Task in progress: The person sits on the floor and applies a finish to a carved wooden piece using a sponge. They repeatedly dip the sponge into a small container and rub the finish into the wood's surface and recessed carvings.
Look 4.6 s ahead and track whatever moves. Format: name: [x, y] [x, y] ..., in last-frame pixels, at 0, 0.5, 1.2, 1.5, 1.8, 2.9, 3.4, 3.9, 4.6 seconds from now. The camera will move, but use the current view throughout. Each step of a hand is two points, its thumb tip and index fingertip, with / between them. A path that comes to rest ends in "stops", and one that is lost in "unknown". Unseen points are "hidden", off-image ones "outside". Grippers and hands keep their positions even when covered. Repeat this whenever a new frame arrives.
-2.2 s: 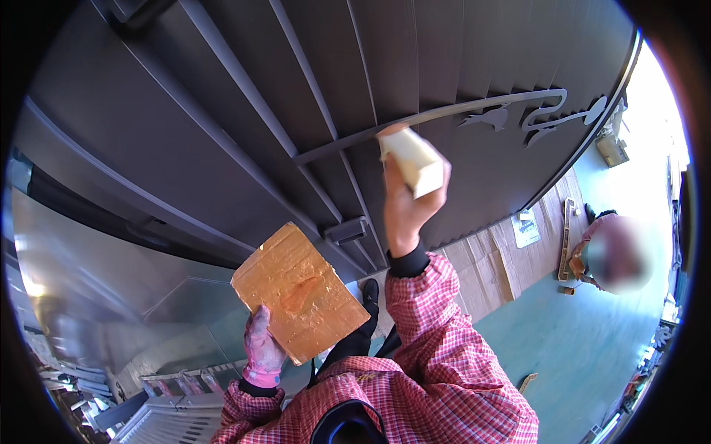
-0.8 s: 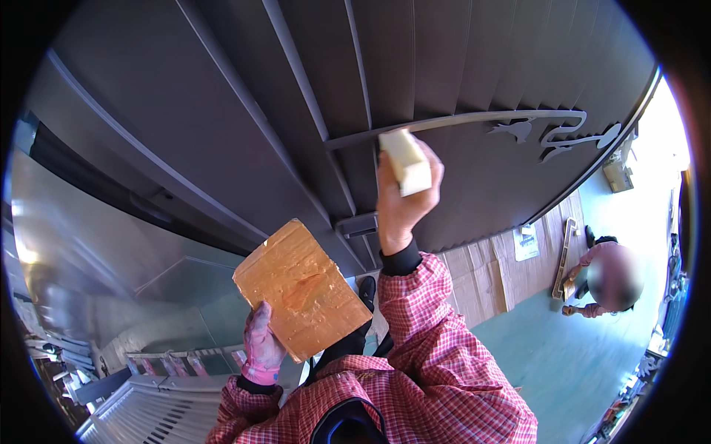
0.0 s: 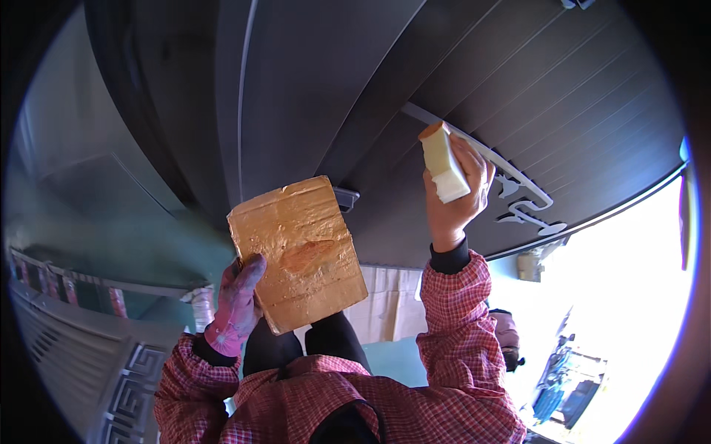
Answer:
pale yellow sponge: [443, 162] [454, 141] [450, 146] [444, 147] [440, 147] [444, 168] [434, 166] [434, 172] [464, 193]
copper-painted cardboard palette: [297, 254] [298, 267] [298, 263] [298, 263] [295, 262] [290, 257] [284, 246] [285, 247] [284, 256]
left hand: [253, 259]/[265, 240] [262, 278]/[267, 262] [260, 275]/[266, 258] [259, 276]/[265, 259] [257, 273]/[261, 252] [241, 262]/[253, 246] [237, 256]/[241, 236] [235, 252]/[245, 236] [235, 259]/[242, 240]
right hand: [421, 160]/[454, 145] [432, 145]/[455, 124] [429, 149]/[450, 128] [427, 151]/[447, 129] [430, 154]/[450, 134] [425, 155]/[453, 162] [420, 153]/[448, 161] [422, 160]/[448, 167] [443, 176]/[463, 187]

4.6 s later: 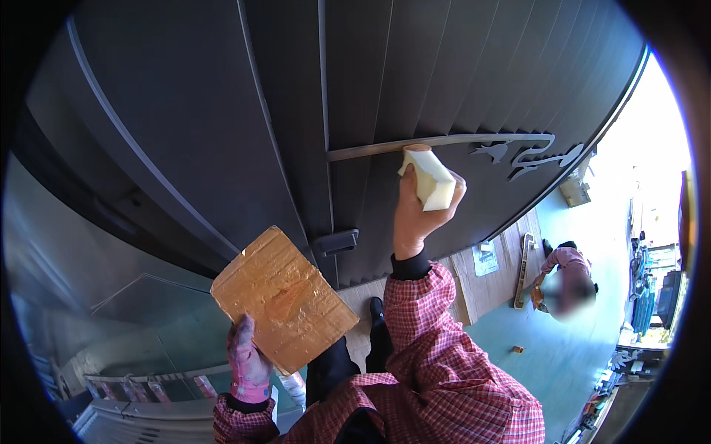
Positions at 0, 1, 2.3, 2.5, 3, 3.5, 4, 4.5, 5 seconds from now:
pale yellow sponge: [428, 176] [434, 169] [501, 223] [493, 194] [475, 175] stops
copper-painted cardboard palette: [284, 300] [287, 298] [371, 281] [355, 282] [346, 275] [352, 272] [351, 271] [350, 273] [353, 278]
left hand: [242, 318]/[249, 298] [242, 314]/[254, 293] [325, 291]/[329, 261] [313, 291]/[314, 266] [311, 276]/[307, 256] [317, 272]/[317, 251] [319, 270]/[315, 254] [318, 272]/[313, 255] [321, 277]/[314, 260]
right hand: [398, 170]/[424, 171] [414, 163]/[440, 162] [478, 232]/[504, 211] [478, 190]/[499, 187] [460, 173]/[486, 170] [462, 175]/[489, 168] [463, 173]/[489, 165] [460, 174]/[482, 168] [466, 172]/[486, 167]

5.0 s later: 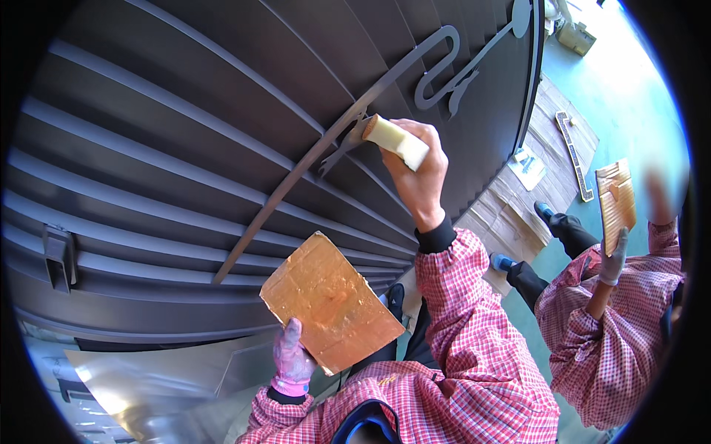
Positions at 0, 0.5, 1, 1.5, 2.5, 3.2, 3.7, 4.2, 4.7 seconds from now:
pale yellow sponge: [396, 141] [424, 157] [406, 155] [405, 151] [387, 304] [389, 181] [389, 171] [402, 181] [409, 171]
copper-painted cardboard palette: [331, 303] [329, 302] [328, 299] [328, 297] [336, 310] [316, 311] [317, 309] stops
right hand: [386, 151]/[399, 132] [404, 160]/[427, 146] [396, 157]/[419, 148] [395, 156]/[418, 141] [382, 316]/[372, 296] [366, 186]/[397, 172] [368, 176]/[395, 165] [377, 182]/[410, 170] [377, 174]/[410, 164]

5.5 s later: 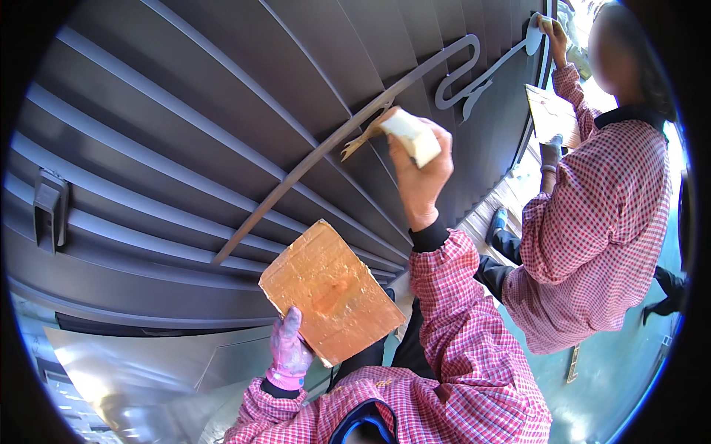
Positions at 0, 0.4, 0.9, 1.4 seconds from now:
pale yellow sponge: [411, 137] [421, 138] [427, 132] [414, 131]
right hand: [387, 141]/[413, 129] [398, 139]/[424, 129] [404, 134]/[427, 123] [397, 136]/[418, 125]

